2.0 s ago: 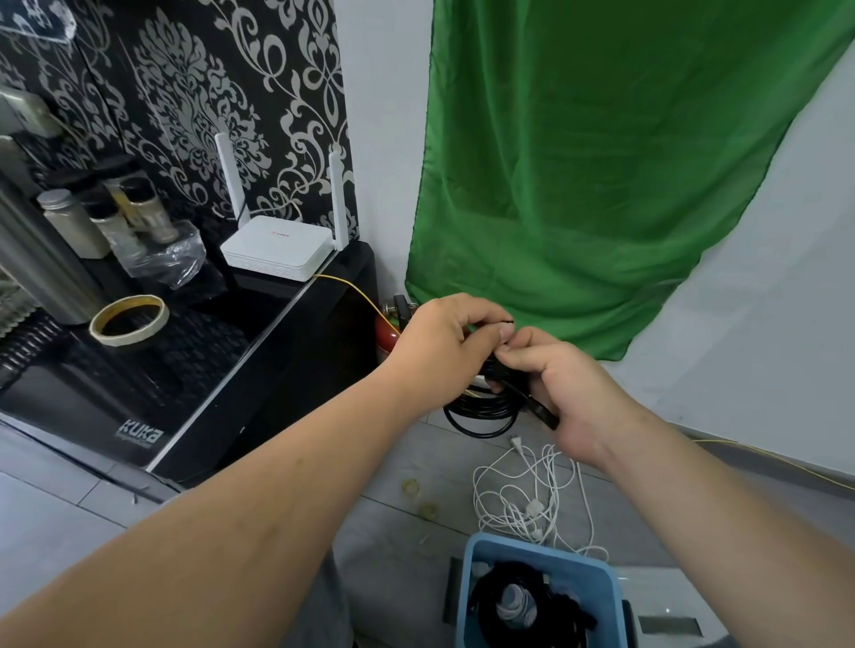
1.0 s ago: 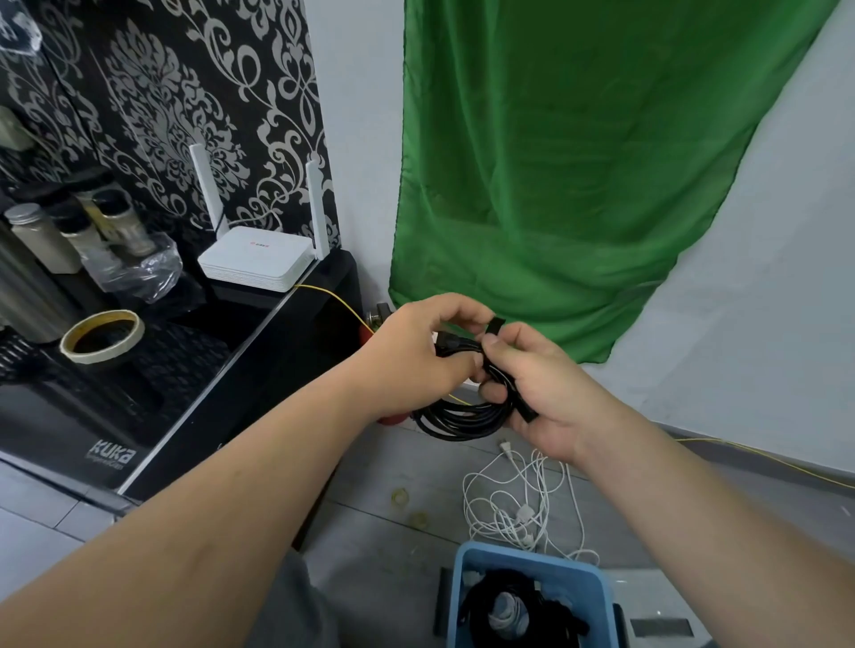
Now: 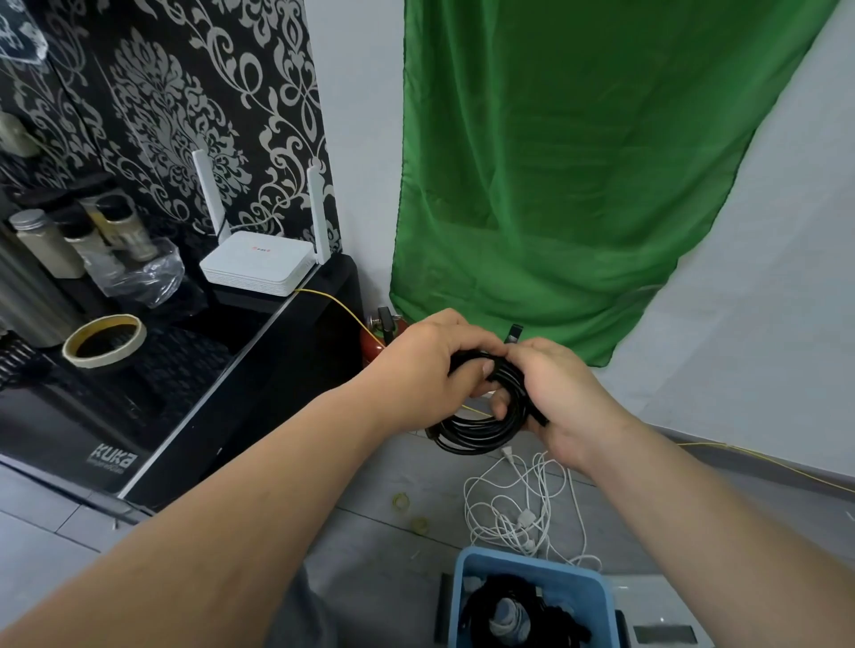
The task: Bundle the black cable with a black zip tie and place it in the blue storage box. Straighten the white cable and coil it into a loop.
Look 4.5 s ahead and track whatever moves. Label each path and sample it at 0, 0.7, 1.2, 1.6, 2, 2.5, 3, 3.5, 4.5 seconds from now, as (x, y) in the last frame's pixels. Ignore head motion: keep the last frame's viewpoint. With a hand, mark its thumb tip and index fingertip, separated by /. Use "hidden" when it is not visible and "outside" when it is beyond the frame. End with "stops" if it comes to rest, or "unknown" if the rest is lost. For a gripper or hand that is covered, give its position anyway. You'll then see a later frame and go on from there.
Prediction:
coiled black cable: (478, 406) (464, 403) (493, 410) (580, 440) (631, 508) (533, 571) (509, 620) (510, 607) (510, 607)
black tie strap: (514, 334) (486, 351) hidden hidden hidden hidden hidden hidden hidden
white power cable: (509, 505) (509, 505) (509, 505) (509, 505) (509, 505) (509, 505) (509, 505) (509, 505) (531, 473)
left hand: (483, 362)/(503, 351) (473, 356)/(477, 348) (499, 369)/(497, 363) (586, 391)/(583, 384) (637, 448)/(634, 442) (512, 571)/(533, 559) (489, 598)/(491, 574) (474, 558)/(478, 555) (496, 474)/(500, 451)
right hand: (499, 354)/(492, 352) (483, 364)/(482, 362) (497, 385)/(510, 381) (586, 416)/(599, 398) (624, 477)/(641, 472) (526, 572)/(538, 564) (524, 601)/(515, 590) (539, 539)/(537, 554) (538, 421)/(530, 418)

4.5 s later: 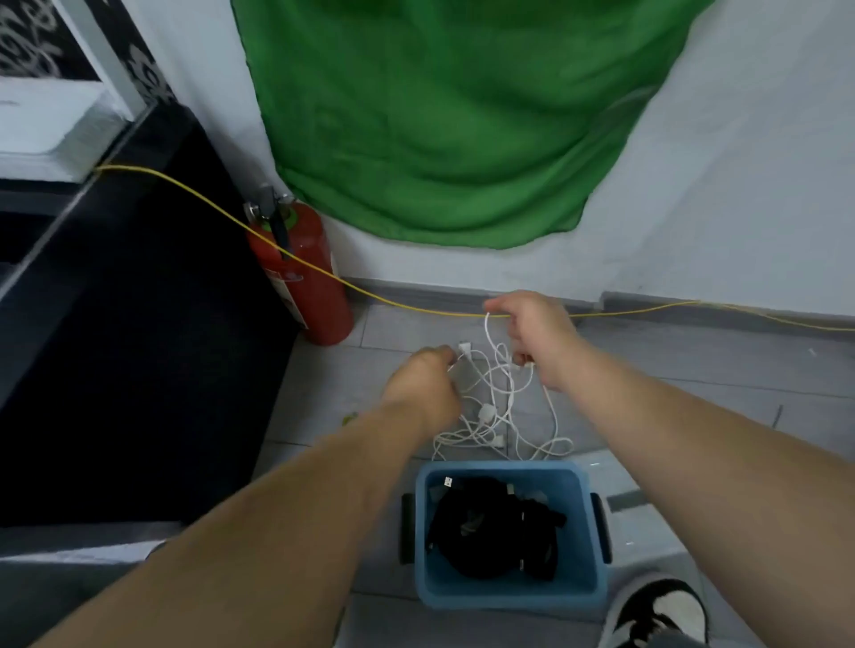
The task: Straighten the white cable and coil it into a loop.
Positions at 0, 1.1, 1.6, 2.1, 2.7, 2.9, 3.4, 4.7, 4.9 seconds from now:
white power cable: (492, 374) (542, 181) (506, 167) (485, 230) (472, 201) (495, 219) (510, 232) (457, 202) (460, 215)
left hand: (450, 383)/(453, 354) (472, 299)/(446, 332) (475, 144)/(470, 202) (482, 120)/(478, 196) (367, 65)/(376, 146) (429, 71)/(452, 132) (506, 139)/(507, 213) (432, 83)/(466, 96) (401, 50)/(438, 60)
right hand: (495, 311)/(486, 309) outside (681, 95)/(494, 211) (495, 239)/(491, 281) (639, 323)/(626, 325) (611, 320)/(593, 326) (533, 220)/(530, 268) (492, 284)/(470, 227) (453, 275)/(449, 320)

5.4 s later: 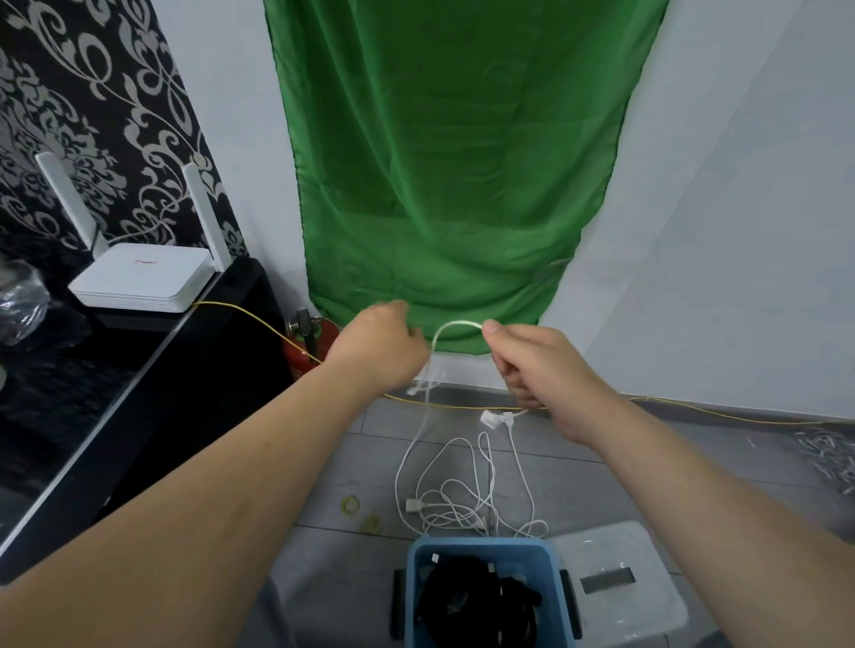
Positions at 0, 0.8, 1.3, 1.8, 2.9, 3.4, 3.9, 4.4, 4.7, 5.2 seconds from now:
white power cable: (448, 334) (454, 318) (518, 394) (540, 388) (535, 378) (480, 363) (506, 335) (542, 366) (507, 366) (511, 336)
left hand: (415, 331)/(409, 334) (406, 289)/(407, 308) (500, 448)/(487, 456) (527, 439)/(511, 446) (498, 421)/(502, 424) (458, 342)/(442, 348) (449, 363)/(462, 368) (504, 429)/(501, 434) (479, 339)/(465, 345) (474, 399)/(474, 411)
right hand: (485, 324)/(511, 365) (491, 343)/(499, 363) (535, 304)/(519, 297) (537, 313)/(528, 310) (523, 316)/(517, 336) (478, 341)/(490, 372) (530, 304)/(526, 312) (533, 314)/(525, 318) (497, 339)/(489, 370) (533, 276)/(512, 289)

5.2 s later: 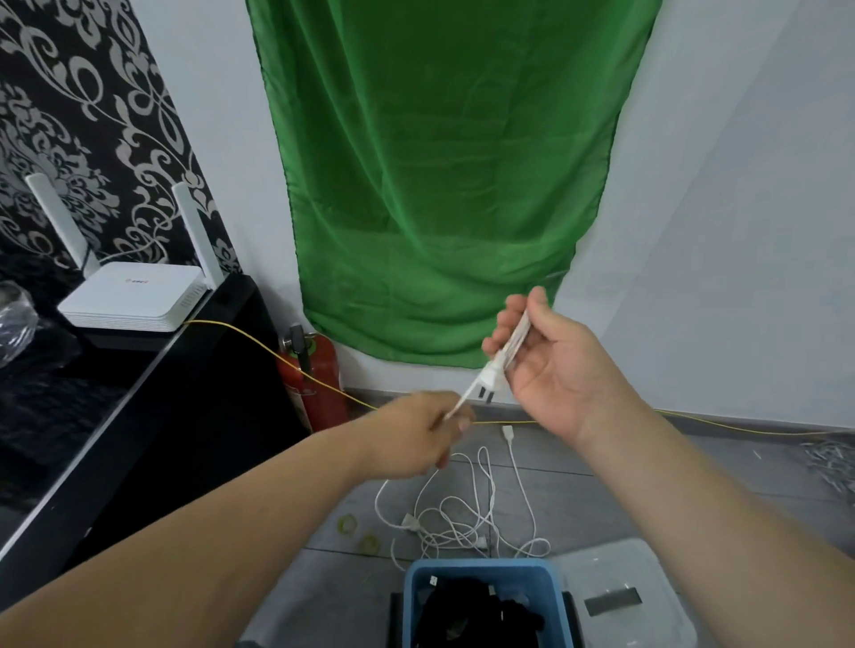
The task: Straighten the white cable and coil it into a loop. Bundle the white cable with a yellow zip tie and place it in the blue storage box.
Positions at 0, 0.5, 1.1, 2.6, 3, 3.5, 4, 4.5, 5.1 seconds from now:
white power cable: (505, 354) (502, 376) (504, 346) (545, 384) (499, 384) (511, 355) (513, 387) (468, 427) (362, 446)
left hand: (468, 419)/(470, 431) (478, 367)/(471, 378) (472, 419)/(476, 428) (533, 459)/(528, 462) (466, 351)/(458, 359) (445, 408)/(445, 424) (500, 422)/(491, 428) (437, 410)/(448, 402) (332, 402)/(333, 428)
right hand: (526, 293)/(505, 306) (502, 354)/(504, 385) (524, 291)/(498, 306) (525, 328)/(524, 350) (482, 352)/(479, 394) (515, 324)/(498, 324) (489, 356)/(490, 381) (434, 390)/(439, 427) (341, 398)/(348, 439)

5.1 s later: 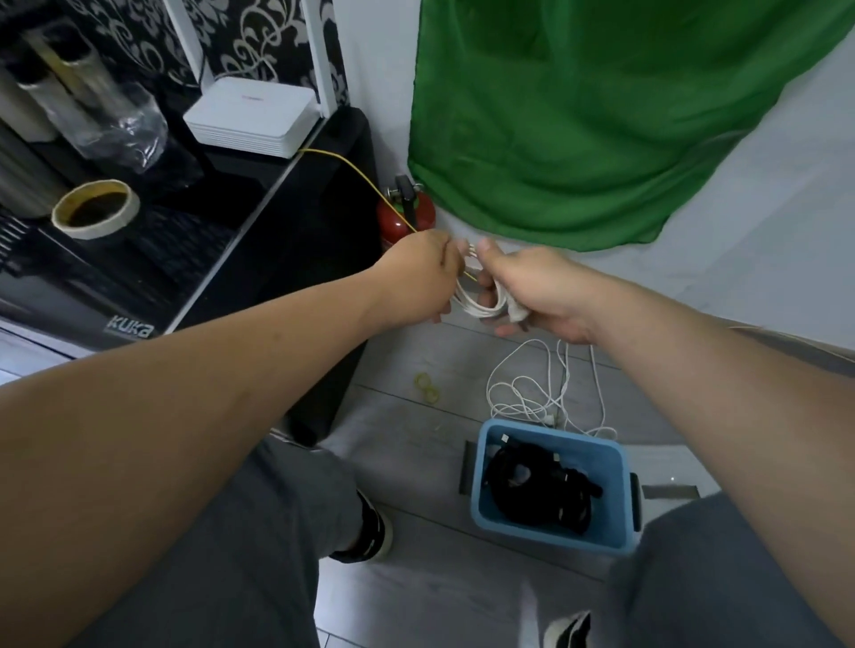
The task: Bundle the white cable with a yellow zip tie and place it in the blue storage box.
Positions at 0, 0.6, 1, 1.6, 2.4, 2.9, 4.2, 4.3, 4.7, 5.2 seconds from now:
white power cable: (484, 291) (503, 349) (505, 341) (517, 300) (594, 261) (608, 240) (608, 244) (607, 245) (604, 251) (601, 250)
yellow tie strap: (430, 393) (430, 394) (430, 394) (463, 347) (582, 207) (580, 199) (587, 195) (587, 195) (598, 161) (578, 181)
left hand: (459, 241)/(454, 271) (444, 380)/(435, 380) (436, 424)/(425, 397) (458, 357)/(461, 344) (601, 223)/(581, 200) (585, 207)/(580, 193) (587, 195)/(589, 190) (590, 183)/(587, 190) (592, 167)/(596, 167) (587, 160)/(580, 172)
right hand: (470, 237)/(471, 282) (511, 326)/(508, 345) (512, 321)/(510, 342) (528, 278)/(517, 296) (616, 231)/(595, 262) (613, 208)/(586, 206) (588, 214)/(591, 220) (585, 215)/(590, 222) (608, 199)/(595, 213) (608, 195)/(591, 218)

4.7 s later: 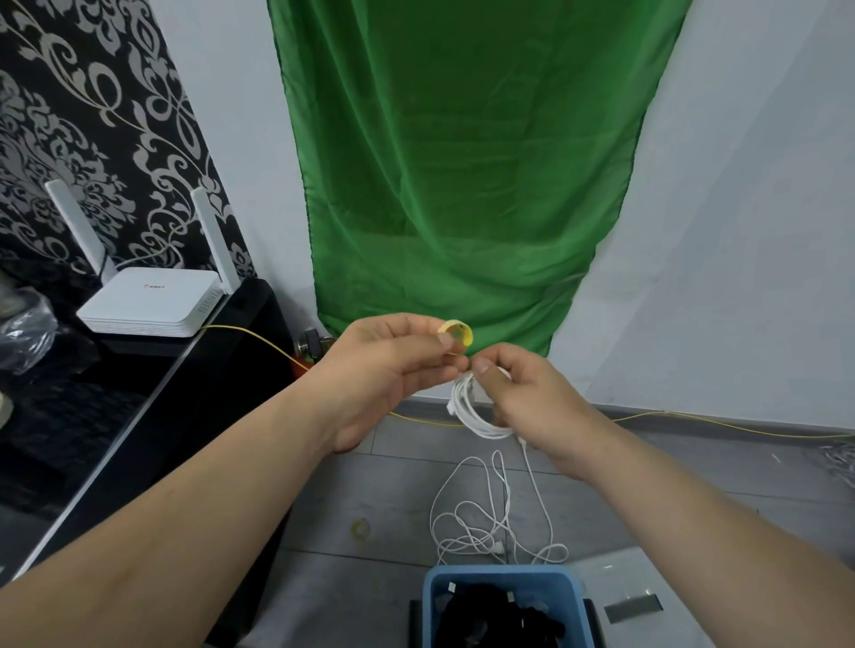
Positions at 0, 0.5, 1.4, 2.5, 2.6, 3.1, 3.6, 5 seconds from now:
white power cable: (480, 405) (478, 404) (477, 400) (504, 404) (506, 408) (490, 393) (483, 400) (496, 408)
yellow tie strap: (456, 334) (444, 350) (449, 338) (482, 391) (482, 393) (480, 413) (470, 418) (494, 355)
left hand: (447, 346)/(454, 341) (445, 336)/(440, 348) (450, 335)/(442, 358) (482, 358)/(506, 355) (483, 359)/(511, 361) (483, 387)/(474, 349) (472, 376)/(459, 378) (503, 381)/(472, 382)
right hand: (474, 360)/(465, 373) (474, 355)/(464, 376) (479, 348)/(472, 384) (492, 343)/(488, 370) (495, 337)/(487, 368) (476, 346)/(494, 379) (475, 345)/(480, 390) (482, 363)/(477, 357)

